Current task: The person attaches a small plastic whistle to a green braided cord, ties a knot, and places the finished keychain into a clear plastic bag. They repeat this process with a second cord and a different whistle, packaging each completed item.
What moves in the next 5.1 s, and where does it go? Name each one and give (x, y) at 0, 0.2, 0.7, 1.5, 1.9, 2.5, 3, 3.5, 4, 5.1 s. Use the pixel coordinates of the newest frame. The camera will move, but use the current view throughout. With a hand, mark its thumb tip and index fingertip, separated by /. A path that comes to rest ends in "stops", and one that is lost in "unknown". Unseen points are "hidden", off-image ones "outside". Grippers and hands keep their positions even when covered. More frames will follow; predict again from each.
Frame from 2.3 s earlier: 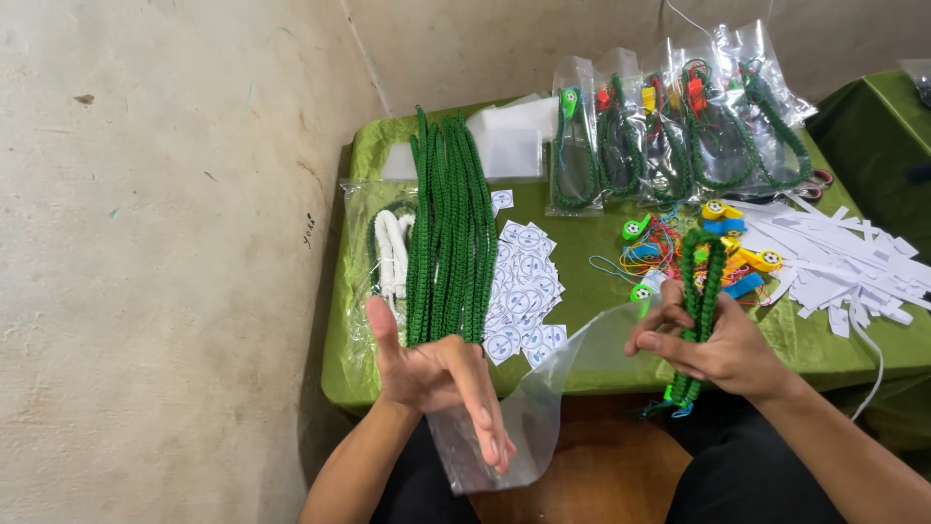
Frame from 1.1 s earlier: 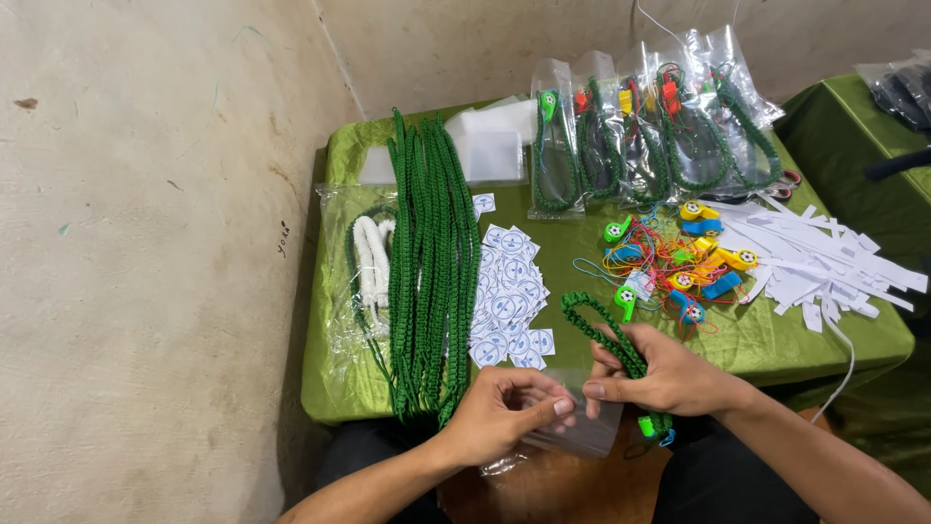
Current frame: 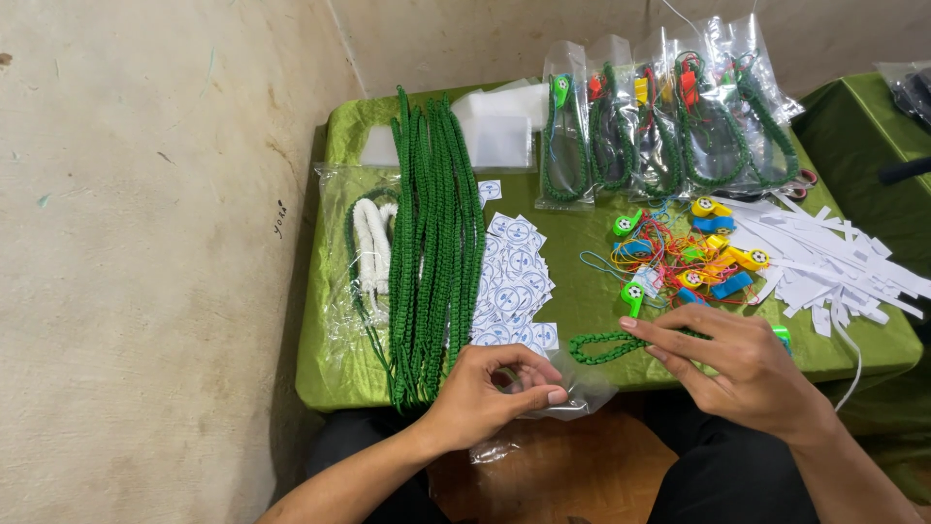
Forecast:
clear plastic bag: (564, 390) (564, 390) (567, 408) (544, 477) (542, 470) (549, 445) (573, 430) (557, 411) (556, 393) (558, 399)
green braided cord with green whistle: (669, 338) (674, 338) (661, 359) (598, 423) (615, 413) (606, 382) (606, 399) (598, 382) (602, 377) (592, 375)
left hand: (565, 395)/(558, 387) (565, 399)/(556, 385) (565, 399)/(550, 400) (588, 448)/(565, 440) (578, 425)/(562, 433) (576, 424)/(568, 402) (582, 421)/(578, 404) (570, 398)/(576, 378) (571, 403)/(560, 390) (570, 411)/(567, 385)
right hand: (657, 349)/(626, 328) (661, 346)/(624, 327) (636, 371)/(606, 343) (600, 439)/(542, 386) (633, 437)/(571, 388) (638, 392)/(607, 370) (605, 413)/(592, 395) (600, 392)/(597, 378) (611, 387)/(594, 367) (593, 387)/(602, 361)

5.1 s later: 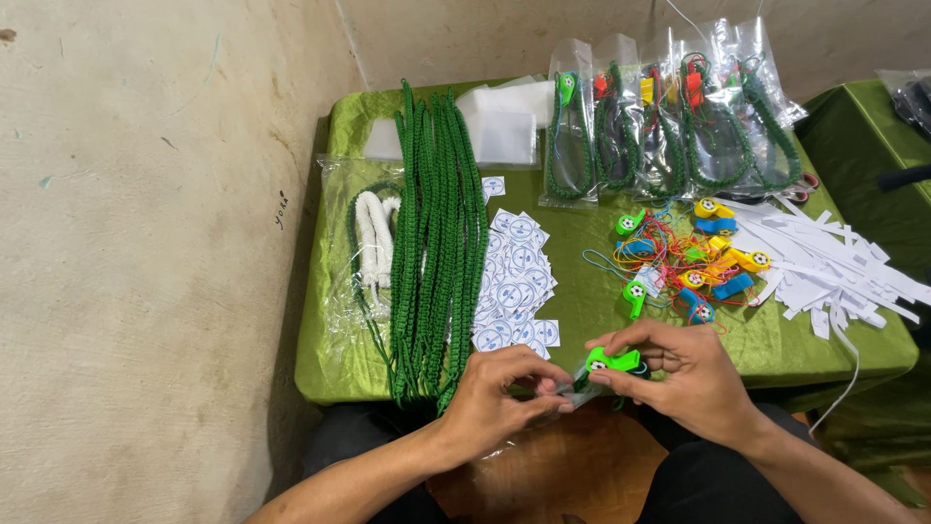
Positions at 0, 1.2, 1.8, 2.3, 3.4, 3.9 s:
clear plastic bag: (561, 396) (554, 403) (555, 399) (559, 394) (579, 402) (575, 408)
green braided cord with green whistle: (596, 373) (580, 392) (571, 388) (577, 393) (588, 407) (578, 399)
left hand: (574, 408)/(571, 382) (575, 407)/(574, 379) (573, 403)/(571, 383) (572, 394)/(573, 388) (574, 408)/(575, 398) (589, 449)/(567, 325)
right hand: (597, 384)/(606, 359) (594, 441)/(579, 392) (598, 393)/(577, 376) (591, 401)/(574, 398) (586, 428)/(588, 412) (593, 403)/(575, 389)

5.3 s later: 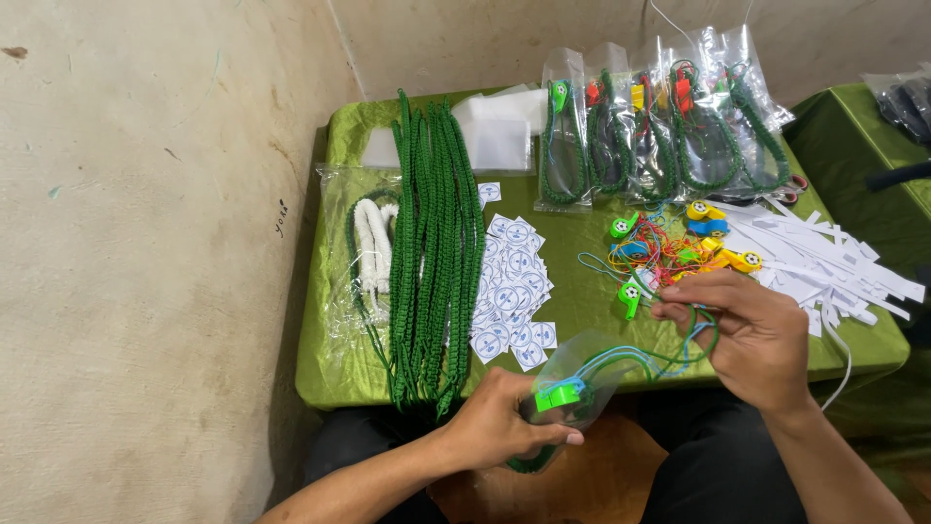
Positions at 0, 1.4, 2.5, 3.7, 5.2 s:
clear plastic bag: (567, 396) (555, 400) (548, 372) (544, 361) (524, 348)
green braided cord with green whistle: (553, 408) (548, 400) (538, 386) (546, 363) (529, 367)
left hand: (580, 439)/(541, 429) (576, 430)/(546, 412) (570, 419)/(556, 395) (574, 434)/(560, 365) (552, 382)/(545, 360)
right hand: (662, 315)/(670, 298) (646, 420)/(573, 289) (601, 349)/(558, 252) (570, 392)/(580, 374) (563, 388)/(594, 376)

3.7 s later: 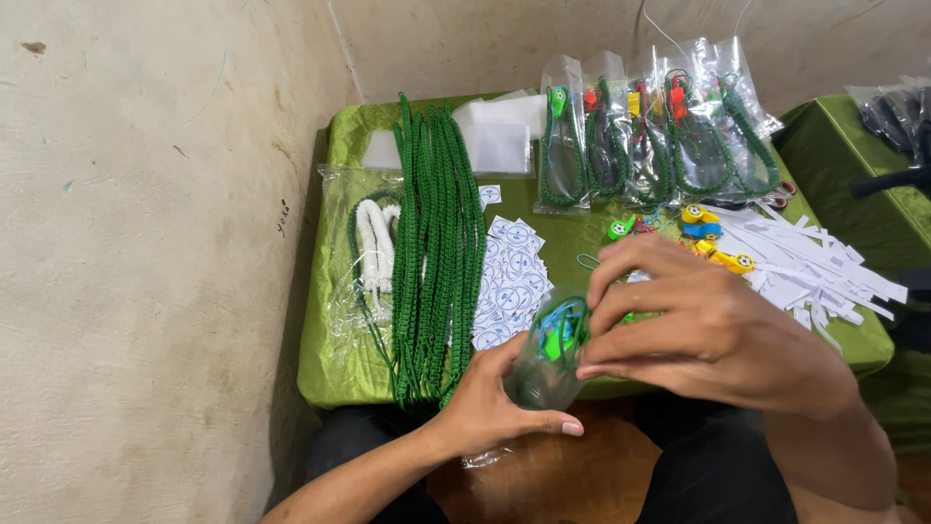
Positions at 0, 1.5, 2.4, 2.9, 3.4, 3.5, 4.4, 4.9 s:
clear plastic bag: (548, 357) (531, 345) (664, 119) (663, 127) (656, 131) stops
green braided cord with green whistle: (553, 357) (538, 362) (665, 127) (657, 129) (656, 139) stops
left hand: (579, 427)/(564, 361) (557, 377)/(550, 356) (565, 387)/(552, 319) (562, 382)/(558, 329) (555, 369)/(561, 331) (554, 368)/(559, 332) (568, 407)/(569, 392) (563, 403)/(564, 389)
right hand: (580, 381)/(589, 364) (566, 385)/(596, 373) (674, 130)/(686, 116) (653, 130)/(672, 105) (613, 151)/(633, 113) (614, 151)/(633, 113) (508, 185)/(502, 156) (524, 178)/(513, 183)

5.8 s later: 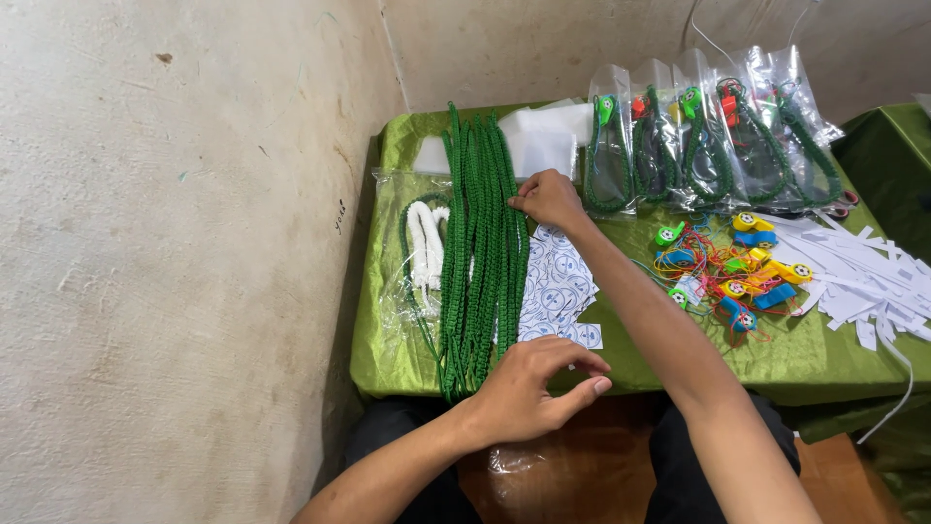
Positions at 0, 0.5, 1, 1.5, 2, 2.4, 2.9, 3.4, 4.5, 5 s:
green braided cord: (522, 255) (530, 212) (571, 207) (629, 245) (581, 307) (630, 317) (631, 316) (613, 314) (585, 306) (580, 299)
left hand: (608, 385)/(606, 374) (592, 359)/(597, 352) (560, 320)/(533, 256) (616, 391)/(639, 416) (497, 298)/(521, 273) (500, 289)/(533, 284) (484, 282)/(525, 281) (454, 274)/(490, 271) (398, 251)/(425, 252) (387, 244)/(412, 244)
right hand: (506, 201)/(517, 202) (522, 145)/(530, 145) (577, 159)/(556, 144) (645, 161)/(623, 137) (579, 310)/(552, 303) (620, 321)/(580, 290) (631, 315)/(590, 306) (630, 322)/(590, 303) (661, 335)/(611, 306) (692, 338)/(640, 306)

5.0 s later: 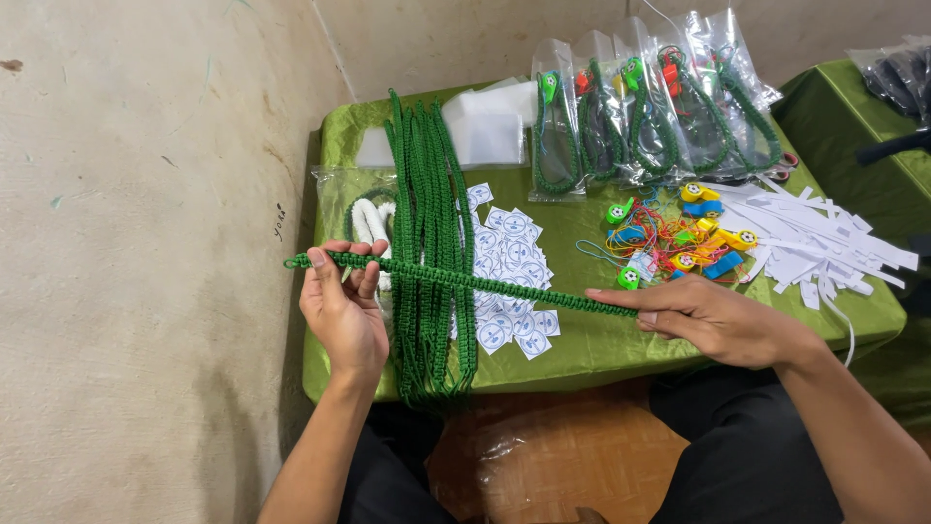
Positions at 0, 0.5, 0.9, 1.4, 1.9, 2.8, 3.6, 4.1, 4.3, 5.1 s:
green braided cord: (524, 293) (520, 295) (491, 279) (465, 339) (420, 371) (427, 372) (469, 367) (447, 363) (434, 377) (425, 371)
blue soccer whistle with red string: (687, 286) (687, 286) (687, 286) (687, 286) (687, 286) (687, 281) (547, 341) (503, 333) (441, 315) (374, 311)
left hand: (314, 254)/(344, 251) (311, 252)/(342, 248) (255, 253)/(289, 243) (237, 266)/(276, 250) (319, 301)/(360, 317) (382, 321)/(420, 340) (541, 374)/(525, 350) (490, 342)/(488, 349) (434, 335)/(440, 328) (366, 322)/(382, 322)
right hand: (638, 322)/(585, 294) (663, 332)/(614, 308) (692, 320)/(642, 296) (673, 393)/(650, 390) (620, 416)/(607, 407) (701, 300)/(690, 233) (549, 361)/(537, 318) (552, 358)/(545, 338) (600, 311)/(580, 295) (778, 236)/(774, 224)

